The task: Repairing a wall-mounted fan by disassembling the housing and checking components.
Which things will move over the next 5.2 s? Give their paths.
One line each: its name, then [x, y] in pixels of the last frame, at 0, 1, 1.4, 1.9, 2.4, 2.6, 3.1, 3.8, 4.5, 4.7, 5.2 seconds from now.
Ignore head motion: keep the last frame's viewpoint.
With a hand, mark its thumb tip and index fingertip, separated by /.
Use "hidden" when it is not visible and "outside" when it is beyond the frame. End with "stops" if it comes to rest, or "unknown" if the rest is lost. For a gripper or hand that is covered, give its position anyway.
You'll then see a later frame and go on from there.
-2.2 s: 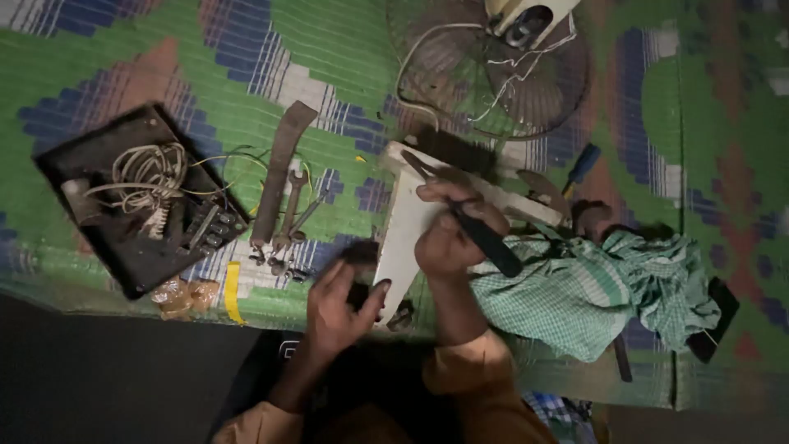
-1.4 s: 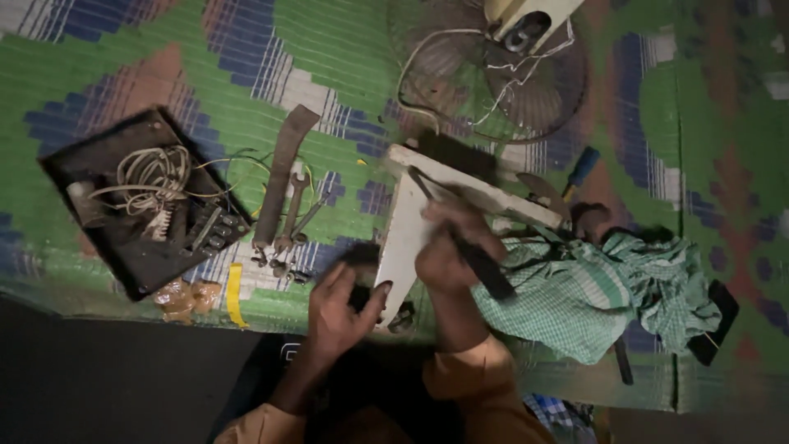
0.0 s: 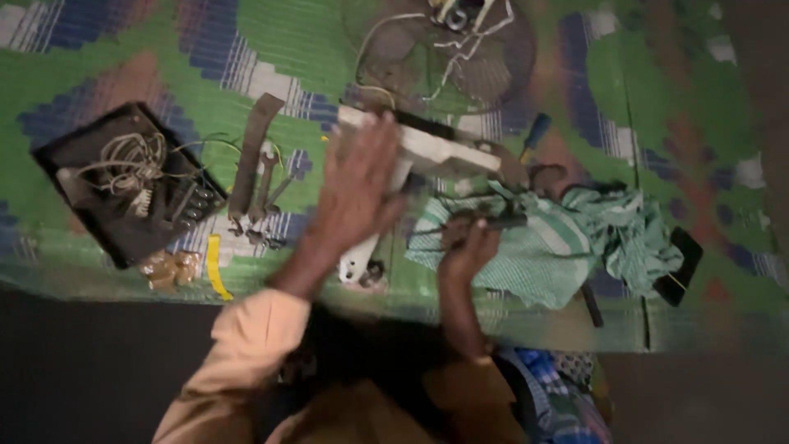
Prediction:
black-handled knife: [475, 224] [311, 204] [344, 212] [347, 214] [344, 213] [342, 215] [341, 214] [339, 214] [342, 216] [345, 218] [326, 221]
green and white checked cloth: [555, 244] [555, 244] [543, 245] [554, 241] [540, 248] [533, 245] [524, 240] [529, 242] [561, 248] [565, 251] [562, 243]
left hand: [410, 207]/[403, 136] [313, 206]/[309, 190] [334, 216]/[335, 198] [337, 220]/[334, 204] [334, 217]/[334, 199] [333, 219]/[335, 202] [333, 220]/[332, 205] [331, 218]/[331, 204] [335, 219]/[338, 204] [337, 221]/[337, 203] [331, 209]/[330, 200]
right hand: [481, 220]/[474, 216] [446, 229]/[461, 206] [541, 201]/[557, 196] [543, 149]/[560, 140] [355, 124]/[339, 105] [394, 135]/[378, 116] [530, 180]/[537, 155] [563, 197]/[568, 192] [446, 198]/[450, 181] [470, 203]/[477, 194] [498, 170]/[513, 148]

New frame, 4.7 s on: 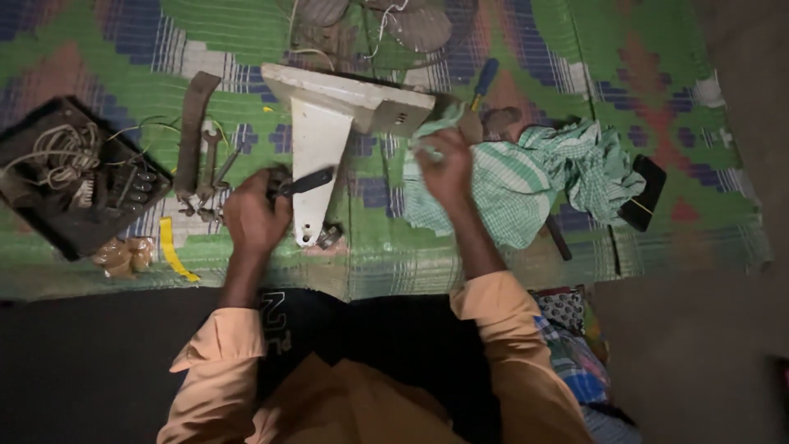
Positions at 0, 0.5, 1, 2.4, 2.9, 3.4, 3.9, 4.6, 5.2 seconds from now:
white plastic fan base with neck: [327, 123] [327, 123] [325, 116] [303, 158] [261, 203] [255, 173] [235, 99] [210, 112] [279, 109]
black-handled knife: [290, 189] [270, 194] [313, 218] hidden hidden hidden hidden [244, 172] [266, 185]
left hand: [282, 193]/[279, 174] [273, 181]/[271, 173] [335, 215]/[293, 178] [281, 174]/[247, 147] [243, 175]/[203, 149] [252, 165]/[230, 148] [251, 155]/[241, 141] [273, 158]/[191, 138] [294, 172]/[238, 142]
right hand: [418, 153]/[423, 143] [432, 110]/[444, 86] [392, 116]/[404, 95] [355, 284]/[388, 235] [307, 327]/[338, 266] [327, 203]/[334, 152] [270, 295]/[258, 239] [294, 200]/[287, 174] [406, 54]/[399, 27]

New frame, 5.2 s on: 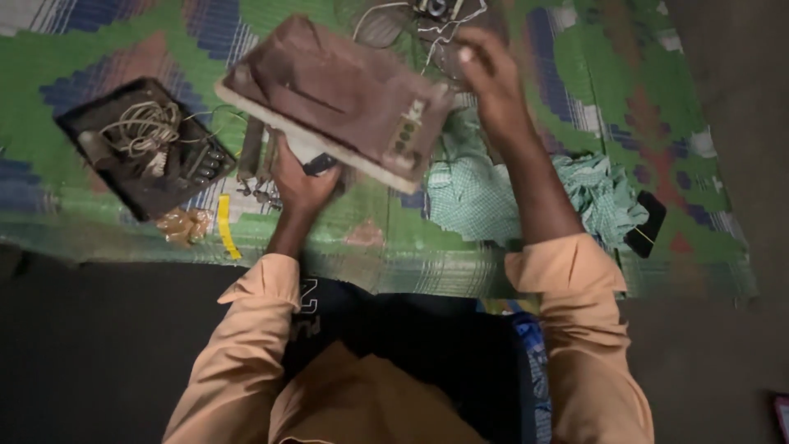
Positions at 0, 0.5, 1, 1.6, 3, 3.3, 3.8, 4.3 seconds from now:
white plastic fan base with neck: [335, 104] [352, 123] [340, 117] [332, 115] [334, 145] [321, 148] [328, 170] [294, 167]
left hand: [340, 159]/[296, 127] [345, 164]/[296, 121] [347, 163]/[297, 121] [338, 164]/[288, 121] [321, 164]/[293, 133] [303, 143]/[280, 116] [295, 122]/[276, 99] [301, 143]/[280, 122]
right hand: [464, 55]/[458, 37] [444, 116]/[435, 91] [430, 146]/[424, 138] [452, 105]/[449, 108] [403, 205]/[436, 115] [379, 181]/[421, 147] [393, 197]/[417, 176] [342, 216]/[370, 187]

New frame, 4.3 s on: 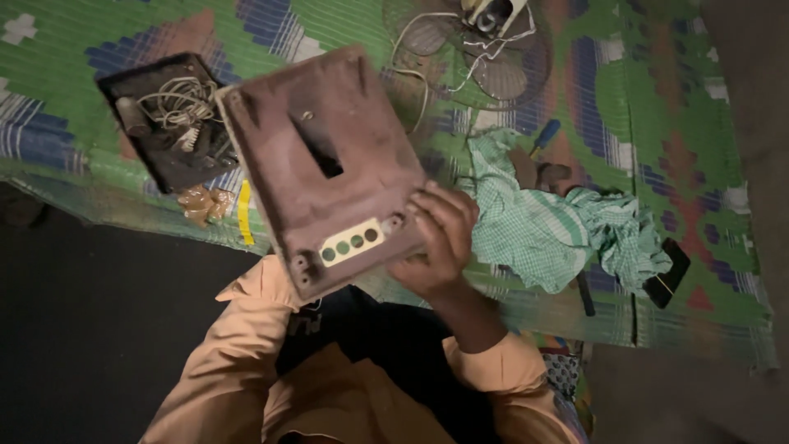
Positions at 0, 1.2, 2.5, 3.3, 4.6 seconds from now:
white plastic fan base with neck: [329, 170] [404, 144] [395, 137] [385, 141] [385, 141]
black-handled knife: hidden [356, 216] [308, 195] [323, 212] [472, 206]
left hand: [336, 146]/[317, 121] [380, 229]/[387, 236] [306, 202]/[323, 198] [318, 229]/[324, 213] [335, 171]/[333, 163]
right hand: [376, 229]/[411, 206] [451, 90]/[473, 100] [411, 171]/[398, 133] [423, 181]/[427, 149] [460, 200]/[460, 202]

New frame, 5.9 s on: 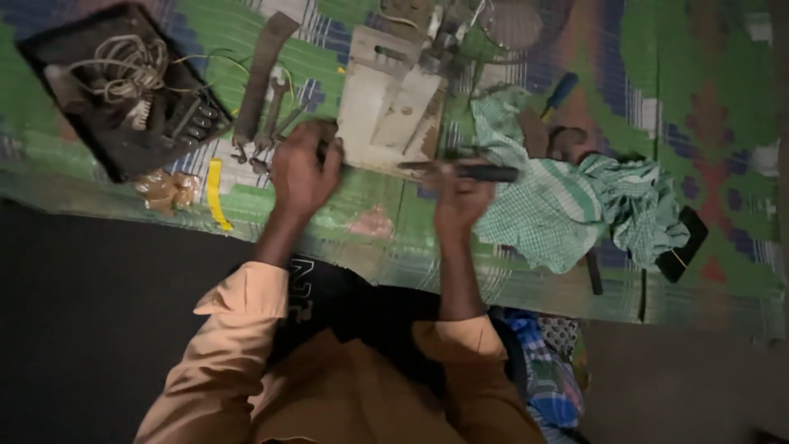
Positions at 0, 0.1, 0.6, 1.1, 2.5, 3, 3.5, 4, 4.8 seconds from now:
black-handled knife: [460, 170] [449, 165] [445, 165] [447, 167] [401, 191] [362, 195] [363, 176] [367, 166] [366, 188]
left hand: [334, 140]/[331, 125] [336, 139]/[333, 125] [336, 140]/[331, 126] [334, 143]/[332, 131] [359, 165]/[339, 125] [362, 158]/[337, 125] [363, 158]/[339, 137] [357, 156]/[339, 138] [356, 153]/[336, 137]
right hand: [446, 166]/[455, 167] [434, 163]/[444, 163] [428, 165]/[435, 162] [432, 162]/[439, 164] [403, 192]/[392, 175] [352, 206]/[355, 196] [354, 177]/[352, 173] [356, 171]/[356, 166] [357, 195]/[359, 192]

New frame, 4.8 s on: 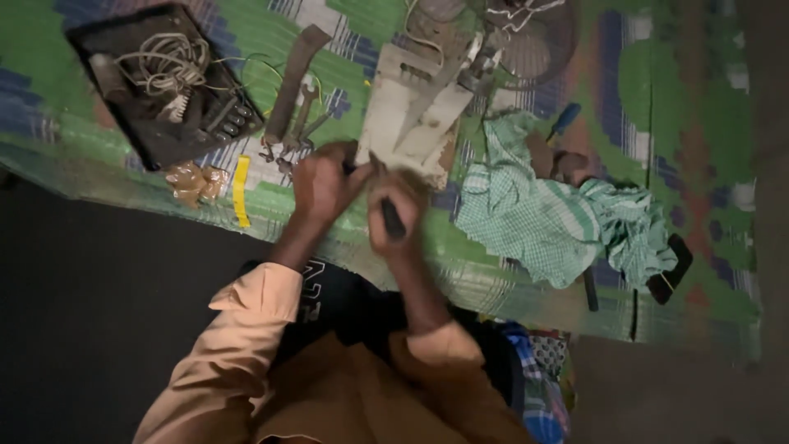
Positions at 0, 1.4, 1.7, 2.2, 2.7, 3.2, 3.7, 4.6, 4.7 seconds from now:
black-handled knife: [385, 197] [367, 200] [394, 203] [391, 183] [385, 158] [381, 144] [383, 162] [384, 141] [385, 133]
left hand: [373, 163]/[355, 146] [360, 163]/[356, 158] [378, 177]/[358, 135] [379, 181]/[365, 147] [379, 177]/[361, 141] [380, 169]/[358, 139] [377, 165]/[360, 137] [373, 168]/[359, 145] [372, 169]/[357, 145]
right hand: [375, 203]/[378, 201] [357, 198]/[357, 193] [384, 201]/[383, 199] [393, 224]/[392, 232] [375, 203]/[372, 225] [390, 179]/[391, 202] [391, 203]/[385, 217] [391, 172]/[383, 193] [399, 160]/[385, 184]

